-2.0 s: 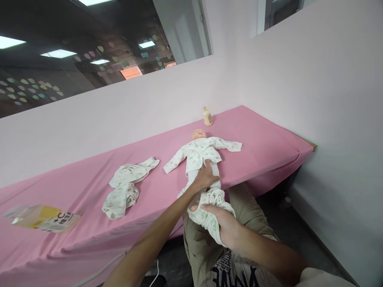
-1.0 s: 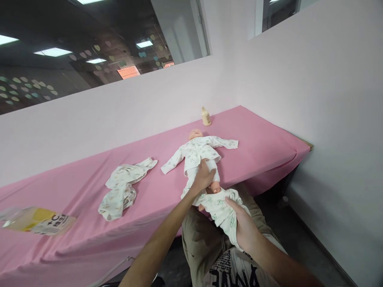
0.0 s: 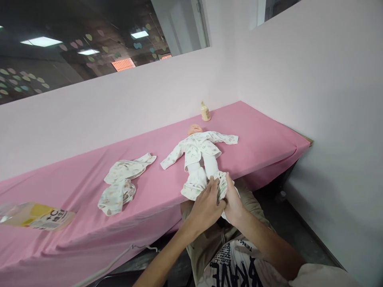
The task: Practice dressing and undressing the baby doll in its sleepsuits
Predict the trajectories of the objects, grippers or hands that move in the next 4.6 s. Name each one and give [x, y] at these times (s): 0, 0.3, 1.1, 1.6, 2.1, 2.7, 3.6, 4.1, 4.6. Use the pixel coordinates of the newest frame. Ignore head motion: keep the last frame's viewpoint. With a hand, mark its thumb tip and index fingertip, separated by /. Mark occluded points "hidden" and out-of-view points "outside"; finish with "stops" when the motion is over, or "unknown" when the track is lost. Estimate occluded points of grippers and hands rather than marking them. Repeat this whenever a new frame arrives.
white baby pants with green print: [207, 186] [208, 183] [205, 180] [209, 176] [208, 175] [205, 180] [204, 167] stops
left hand: [221, 201]/[220, 179] [214, 190]/[217, 190] [202, 180]/[207, 179] [204, 182]/[211, 171] [202, 179]/[206, 170] [187, 186]/[191, 180] [181, 167]/[182, 168] [186, 179]/[189, 170] [183, 164]/[185, 164]
right hand: [225, 173]/[213, 175] [215, 179]/[212, 178] [214, 201]/[210, 184] [224, 190]/[215, 178] [224, 167]/[221, 165] [220, 175]/[217, 171] [215, 154]/[216, 156] [215, 160]/[213, 157] [218, 152]/[219, 155]

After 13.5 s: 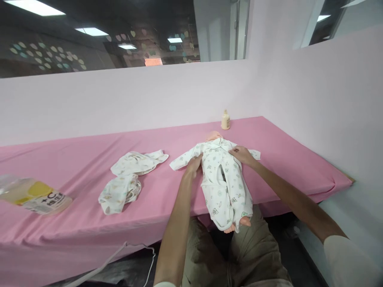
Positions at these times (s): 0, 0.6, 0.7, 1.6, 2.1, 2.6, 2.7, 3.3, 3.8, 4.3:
white printed long-sleeved baby top: [217, 147] [217, 145] [217, 146] [218, 152] [219, 155] [218, 156] [218, 156] [220, 154] [217, 154] [218, 158]
left hand: [204, 153]/[204, 158] [191, 155]/[194, 153] [192, 157]/[195, 154] [199, 162]/[201, 159] [200, 169]/[202, 163] [199, 172]/[202, 169] [200, 170]/[202, 168] [220, 172]/[221, 175] [222, 169]/[224, 167] [211, 147]/[212, 144]
right hand: [229, 151]/[231, 154] [237, 141]/[234, 142] [238, 141]/[234, 140] [235, 155]/[234, 153] [238, 162]/[235, 157] [241, 170]/[241, 175] [240, 168]/[239, 172] [223, 161]/[226, 167] [215, 143]/[213, 141] [220, 141]/[218, 144]

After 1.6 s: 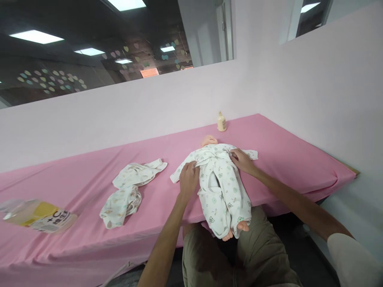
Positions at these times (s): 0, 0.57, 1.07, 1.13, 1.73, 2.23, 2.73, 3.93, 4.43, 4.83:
left hand: [195, 167]/[198, 164] [197, 175]/[199, 169] [196, 177]/[199, 174] [197, 176]/[199, 173] [215, 177]/[217, 180] [218, 173]/[221, 170] [206, 152]/[207, 148] [208, 152]/[211, 151] [209, 152]/[211, 150] [200, 153]/[201, 152]
right hand: [232, 157]/[230, 155] [235, 164]/[232, 158] [238, 172]/[240, 176] [238, 170]/[237, 174] [218, 165]/[221, 171] [211, 147]/[209, 145] [216, 144]/[214, 147] [218, 150]/[217, 153] [212, 150]/[216, 152] [223, 145]/[225, 148]

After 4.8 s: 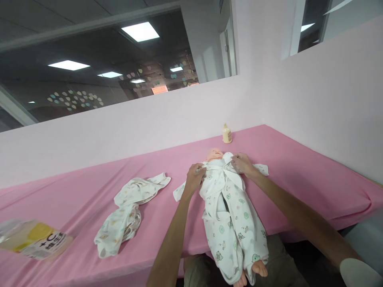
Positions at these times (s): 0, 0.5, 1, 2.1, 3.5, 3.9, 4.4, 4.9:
white printed long-sleeved baby top: [220, 175] [220, 175] [221, 175] [222, 175] hidden [210, 185] [212, 182] [219, 176]
left hand: [206, 168]/[207, 167] [218, 175]/[221, 173] [219, 173]/[223, 174] [176, 178]/[178, 175] unknown
right hand: [230, 160]/[232, 163] [225, 172]/[225, 174] [226, 171]/[226, 174] [250, 159]/[250, 157] [208, 171]/[204, 161] [211, 169]/[206, 158] [206, 171]/[202, 164] [246, 156]/[245, 156]

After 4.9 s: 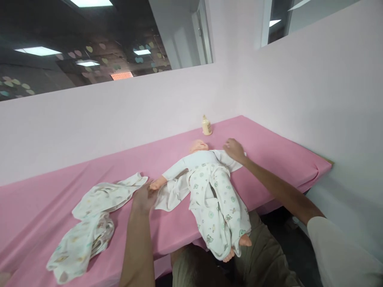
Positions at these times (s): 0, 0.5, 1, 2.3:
white printed long-sleeved baby top: [200, 169] [219, 161] [225, 161] [226, 164]
left hand: [153, 183]/[153, 182] [218, 153]/[218, 150] [216, 159]/[219, 152] [231, 154]/[229, 151]
right hand: [225, 146]/[225, 147] [242, 152]/[243, 156] [260, 146]/[259, 146] [243, 151]/[245, 154]

